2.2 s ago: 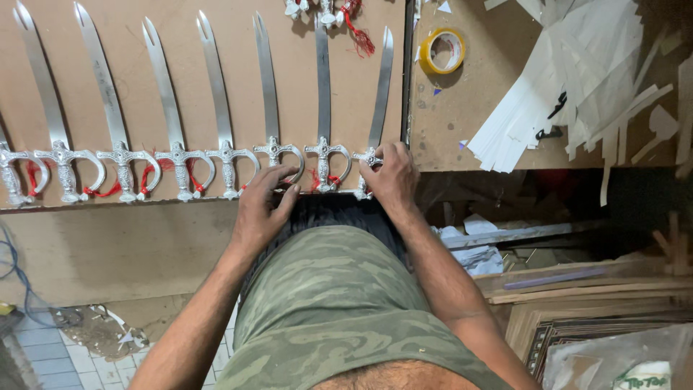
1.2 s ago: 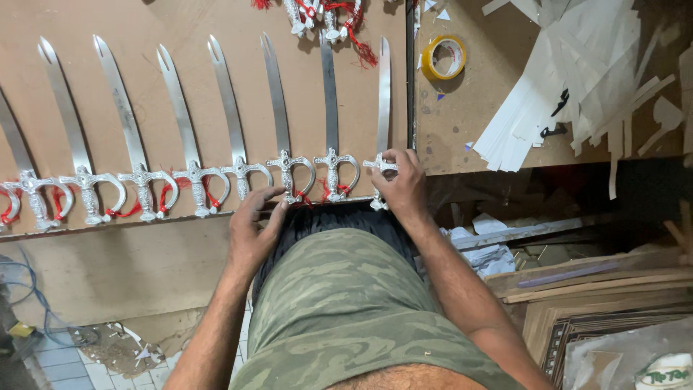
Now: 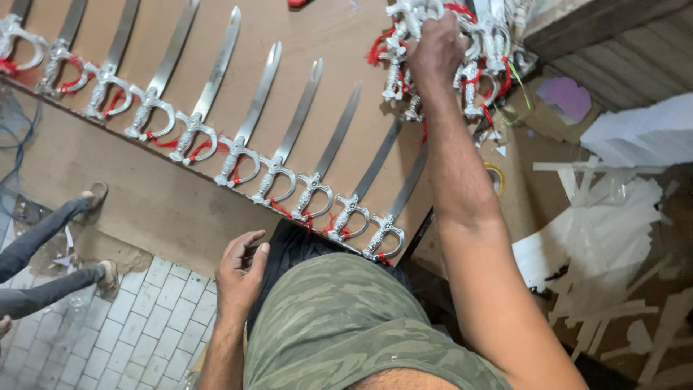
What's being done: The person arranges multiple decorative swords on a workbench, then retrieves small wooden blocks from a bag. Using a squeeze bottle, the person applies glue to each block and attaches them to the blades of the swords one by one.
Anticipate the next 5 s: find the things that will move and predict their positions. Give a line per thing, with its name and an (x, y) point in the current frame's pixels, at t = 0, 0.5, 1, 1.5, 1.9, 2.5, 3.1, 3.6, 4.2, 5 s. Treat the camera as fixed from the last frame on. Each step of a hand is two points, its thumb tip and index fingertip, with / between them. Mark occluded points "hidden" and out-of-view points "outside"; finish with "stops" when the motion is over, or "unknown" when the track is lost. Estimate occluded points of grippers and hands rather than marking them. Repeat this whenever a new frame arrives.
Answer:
curved sword with silver hilt and red tassel: (431, 9) (275, 148) (229, 143) (224, 144) (301, 136) (460, 84) (388, 112) (305, 140) (379, 186) (457, 204)
yellow tape roll: (493, 179) (493, 179) (493, 179) (493, 179) (493, 179) (493, 179) (493, 179) (513, 200) (535, 220) (535, 220)
left hand: (265, 248)/(260, 234) (164, 176)/(215, 160) (90, 136)/(134, 130) (130, 139)/(147, 146) (182, 159)/(195, 141) (246, 214)/(246, 192) (311, 215)/(309, 174) (303, 193)/(322, 188) (358, 237)/(381, 226) (338, 233)/(344, 226)
right hand: (412, 36)/(426, 26) (370, 164)/(372, 150) (304, 191)/(306, 179) (289, 209)/(296, 198) (352, 222)/(364, 216) (454, 139)/(464, 139) (373, 204)/(390, 192) (490, 215)/(507, 210) (379, 266)/(381, 253) (447, 247)/(449, 245)

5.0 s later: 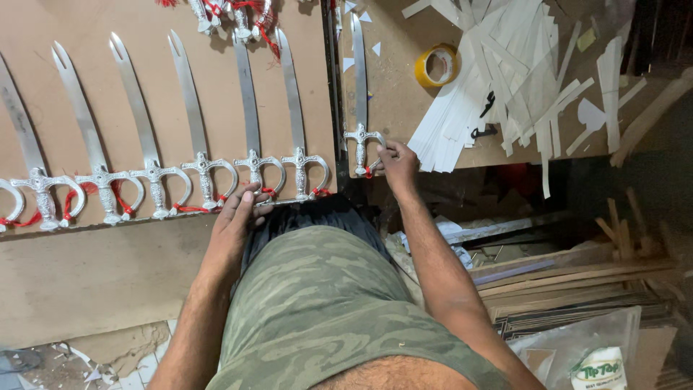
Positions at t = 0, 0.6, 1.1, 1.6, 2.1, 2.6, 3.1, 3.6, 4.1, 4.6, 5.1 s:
curved sword with silver hilt and red tassel: hidden hidden outside (315, 15) (401, 99) stops
yellow tape roll: (436, 67) (436, 67) (436, 67) (436, 67) (436, 67) (436, 67) (437, 62) outside stops
bunch of white paper strips: (487, 92) (487, 92) (487, 92) (487, 92) (487, 92) (487, 92) (487, 92) (494, 77) (520, 64) (503, 70) (503, 70)
left hand: (246, 195)/(256, 185) (211, 218)/(221, 205) (181, 258)/(193, 243) (207, 204)/(217, 190) (283, 188)/(285, 177) (285, 195)/(286, 186) (249, 213)/(251, 203) (231, 225)/(234, 216) (212, 225)/(216, 216) (207, 242)/(208, 230) (189, 257)/(191, 245)
right hand: (378, 146)/(381, 142) (278, 67)/(287, 51) (172, 10)/outside (356, 101)/(343, 90) (392, 165)/(401, 154) (391, 162)/(402, 151) (425, 79)/(444, 59) (447, 107)/(461, 79) (485, 93)/(512, 83) outside outside

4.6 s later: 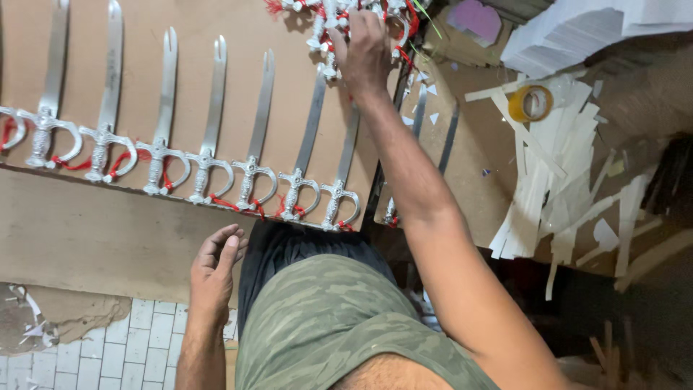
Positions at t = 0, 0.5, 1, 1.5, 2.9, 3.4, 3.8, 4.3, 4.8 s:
curved sword with silver hilt and red tassel: hidden outside (357, 14) (514, 188) (474, 173) (468, 178) stops
left hand: (233, 239)/(235, 228) (210, 248)/(214, 237) (242, 213)/(244, 198) (299, 189)/(302, 178) (287, 199)/(286, 187) (135, 272)/(159, 205) outside outside outside
right hand: (333, 29)/(353, 8) (333, 12)/outside (375, 62)/(370, 65) (460, 232)/(467, 232) (456, 216)/(466, 215) (216, 228)/(204, 208) outside outside outside

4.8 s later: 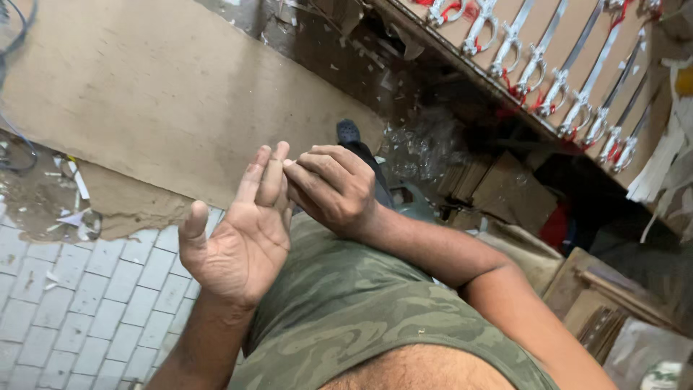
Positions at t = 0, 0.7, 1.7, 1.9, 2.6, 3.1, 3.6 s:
left hand: (168, 197)/(273, 141) (255, 284)/(319, 239) (418, 364)/(419, 255) (355, 377)/(358, 215) unknown
right hand: (280, 176)/(286, 159) (315, 272)/(332, 272) (430, 297)/(449, 301) (376, 261)/(394, 260) outside unknown

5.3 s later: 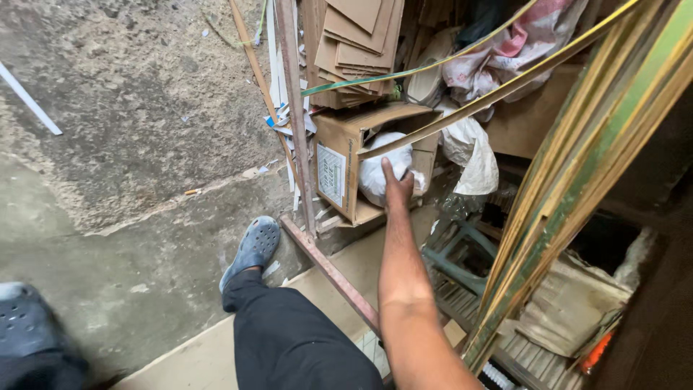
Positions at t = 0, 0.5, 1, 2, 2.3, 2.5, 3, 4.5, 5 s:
white plastic bag of wooden blocks: (384, 168) (387, 165) (384, 167) hidden hidden outside outside outside outside
right hand: (384, 154)/(401, 161) (412, 153)/(418, 153) (403, 149)/(393, 155) unknown

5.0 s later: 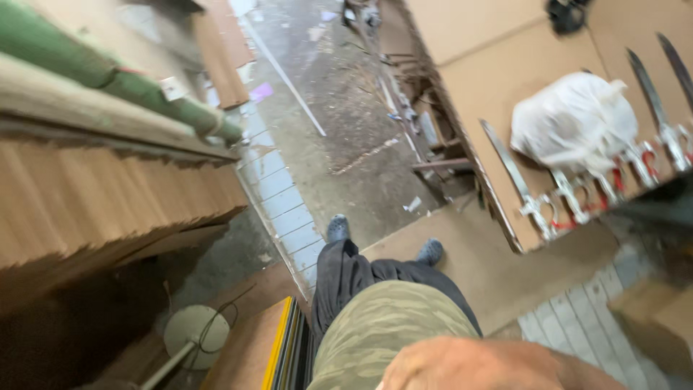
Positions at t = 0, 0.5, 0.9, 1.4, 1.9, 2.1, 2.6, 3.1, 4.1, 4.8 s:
white plastic bag of wooden blocks: (572, 121) (572, 121) (572, 121) (568, 125) (621, 111) (628, 87) (603, 78) (604, 75) (540, 61) (547, 57)
right hand: outside (624, 370)/(571, 307) (689, 369)/outside outside outside outside (666, 32)/outside (672, 23)/(669, 22) (561, 84)/(555, 37) (620, 38)/(594, 15)

